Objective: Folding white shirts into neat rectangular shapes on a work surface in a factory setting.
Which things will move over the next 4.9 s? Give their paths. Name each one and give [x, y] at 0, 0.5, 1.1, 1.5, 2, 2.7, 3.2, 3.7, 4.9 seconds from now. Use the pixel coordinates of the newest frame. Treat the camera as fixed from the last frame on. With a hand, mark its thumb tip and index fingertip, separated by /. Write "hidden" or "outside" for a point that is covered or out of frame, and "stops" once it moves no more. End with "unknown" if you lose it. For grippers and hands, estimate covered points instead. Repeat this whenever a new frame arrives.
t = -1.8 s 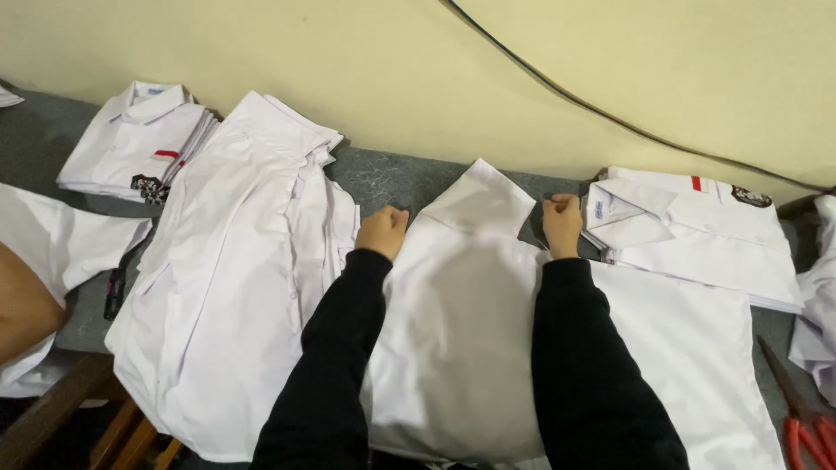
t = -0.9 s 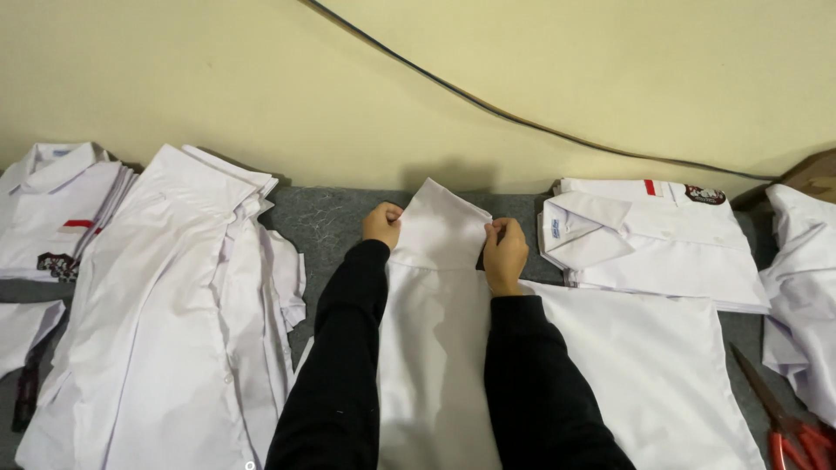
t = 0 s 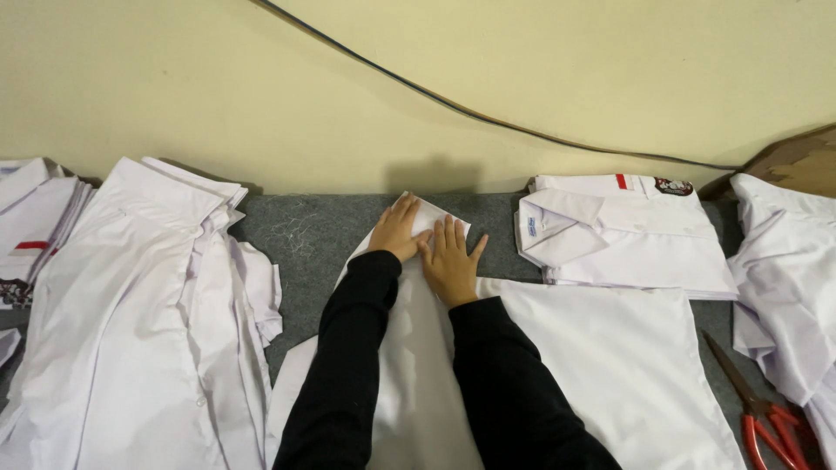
white short-sleeved shirt: [490, 385] [491, 405] [500, 406] [494, 407] [496, 402] [500, 395] [500, 392] [505, 399] [495, 396]
left hand: [431, 232]/[419, 202] [352, 285]/[360, 273] [370, 383]/[336, 352] [353, 371]/[336, 348] [379, 365]/[359, 329] [336, 274]/[325, 280] [347, 266]/[336, 276] [360, 265]/[353, 261] [471, 335]/[467, 294]
right hand: [419, 241]/[439, 223] [495, 281]/[508, 251] [636, 390]/[660, 361] [647, 380]/[670, 350] [607, 345]/[608, 313] [678, 287]/[691, 289] [672, 283]/[691, 291] [668, 287]/[695, 281] [617, 317]/[656, 297]

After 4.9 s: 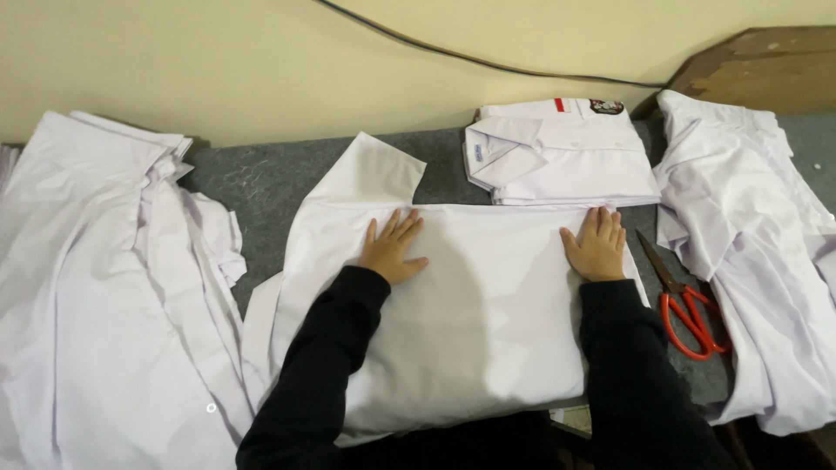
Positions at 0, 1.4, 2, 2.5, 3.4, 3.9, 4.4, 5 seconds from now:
left hand: [428, 258]/[422, 223] [266, 396]/[258, 418] [278, 393]/[270, 414] [272, 417]/[260, 442] [276, 278]/[269, 285] [289, 272]/[280, 271] [285, 255]/[273, 264] [393, 260]/[380, 231]
right hand: [560, 231]/[594, 209] [666, 338]/[677, 323] [656, 373]/[660, 390] [675, 382]/[704, 414] [567, 281]/[578, 258] [569, 277]/[577, 255] [569, 278]/[579, 254] [448, 276]/[450, 240]

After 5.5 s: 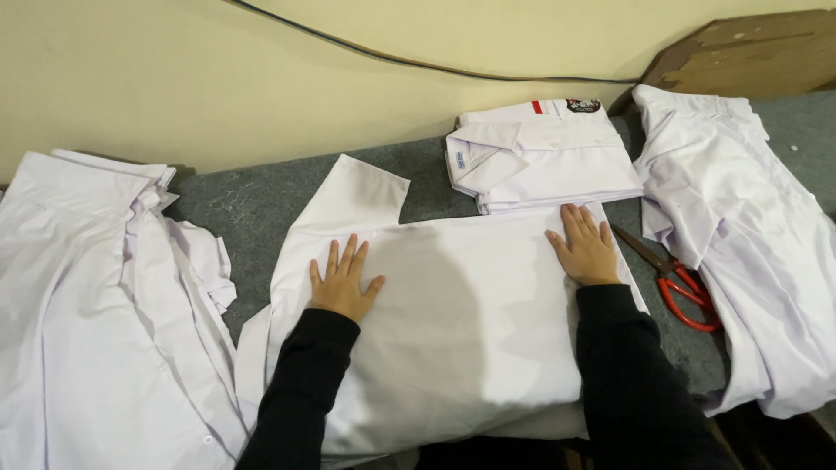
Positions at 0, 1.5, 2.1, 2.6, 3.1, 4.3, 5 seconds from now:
white short-sleeved shirt: [447, 324] [450, 364] [459, 331] [467, 331] [449, 259] [451, 264] [453, 270]
left hand: [381, 277]/[365, 245] [196, 326]/[174, 296] [298, 236]/[296, 244] [285, 223]/[280, 225] [282, 168]/[250, 149] [276, 391]/[265, 401] [415, 341]/[405, 319]
right hand: [549, 232]/[561, 208] [655, 245]/[652, 231] [593, 223]/[606, 211] [618, 211]/[638, 210] [586, 135]/[611, 118] [661, 342]/[673, 349] [424, 366]/[429, 324]

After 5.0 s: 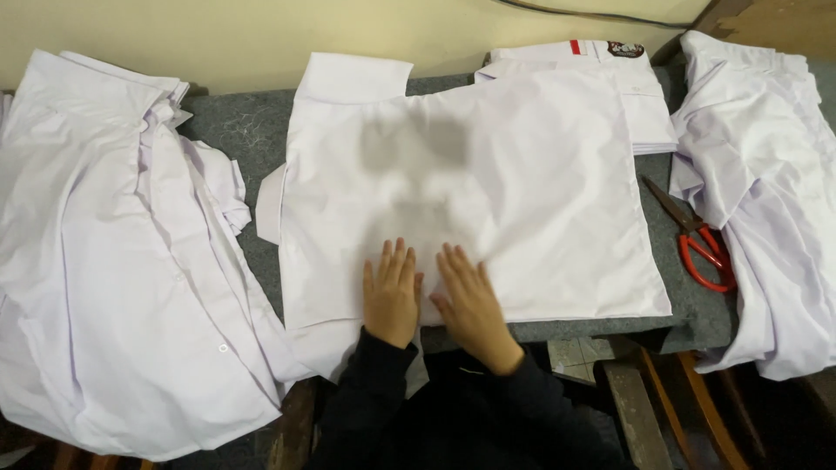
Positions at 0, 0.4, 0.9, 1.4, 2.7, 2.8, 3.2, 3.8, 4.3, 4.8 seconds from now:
left hand: [420, 271]/[412, 249] [429, 287]/[408, 249] [408, 280]/[394, 247] [408, 246]/[389, 210] [413, 226]/[411, 192] [367, 214]/[359, 183] [334, 211]/[315, 184] [416, 272]/[404, 236] [349, 275]/[332, 247] [279, 284]/[283, 300]
right hand: [428, 293]/[436, 254] [499, 280]/[519, 247] [599, 263]/[633, 249] [430, 260]/[432, 217] [457, 219]/[458, 185] [501, 209]/[505, 178] [576, 193]/[603, 172] [425, 291]/[425, 254] [599, 267]/[625, 243] [585, 280]/[620, 255]

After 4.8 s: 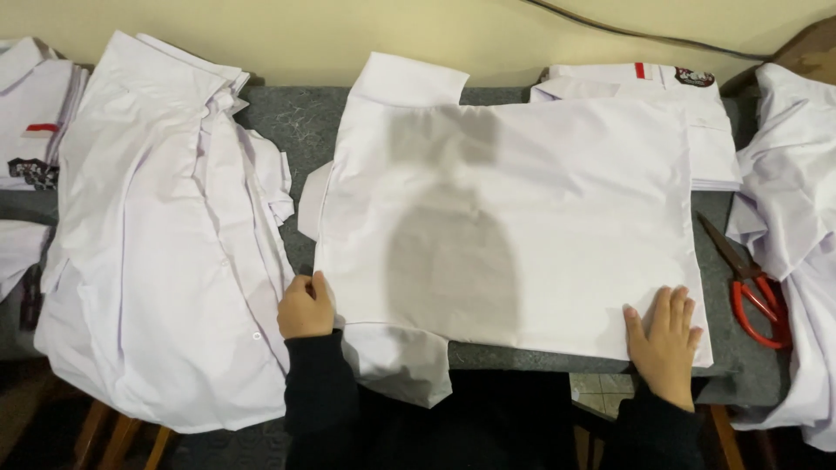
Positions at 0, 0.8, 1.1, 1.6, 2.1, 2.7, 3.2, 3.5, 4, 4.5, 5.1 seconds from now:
white short-sleeved shirt: [507, 222] [506, 223] [507, 220] [504, 224] [508, 226] [507, 239] [507, 252] [506, 253] [503, 244] [503, 239] [505, 237]
left hand: [317, 273]/[318, 289] [298, 244]/[304, 258] [289, 269]/[293, 285] [332, 311]/[318, 323] [319, 314]/[297, 312] [331, 336]/[311, 313] [308, 353]/[327, 346] [308, 369]/[325, 340] [307, 314]/[317, 314] [325, 268]/[325, 275] [329, 265]/[327, 271]
right hand: [629, 309]/[669, 288] [630, 307]/[672, 289] [694, 333]/[706, 321] [702, 347]/[716, 367] [733, 353]/[753, 357] [730, 378]/[728, 374] [747, 415]/[724, 392] [728, 397]/[721, 383] [740, 335]/[748, 343] [705, 302]/[714, 305] [709, 292]/[716, 303]

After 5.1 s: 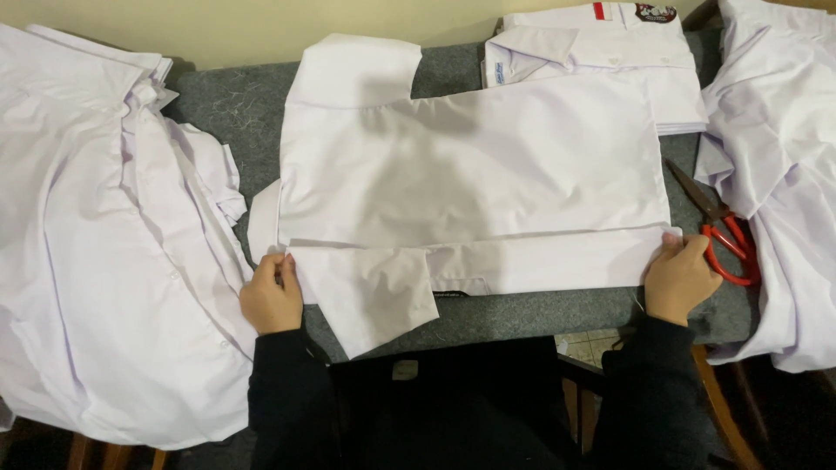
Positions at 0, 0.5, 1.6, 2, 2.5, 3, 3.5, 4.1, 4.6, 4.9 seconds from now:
left hand: [287, 258]/[286, 264] [295, 283]/[284, 251] [418, 247]/[417, 244] [439, 248]/[430, 238] [438, 237]/[435, 230] [447, 279]/[439, 246] [446, 282]/[438, 243] [366, 288]/[373, 261] [284, 290]/[277, 288] [289, 284]/[279, 290]
right hand: [676, 235]/[683, 246] [667, 241]/[689, 241] [499, 292]/[503, 256] [488, 250]/[492, 242] [496, 239]/[497, 225] [444, 293]/[450, 249] [555, 259]/[578, 227] [608, 248]/[643, 221] stops

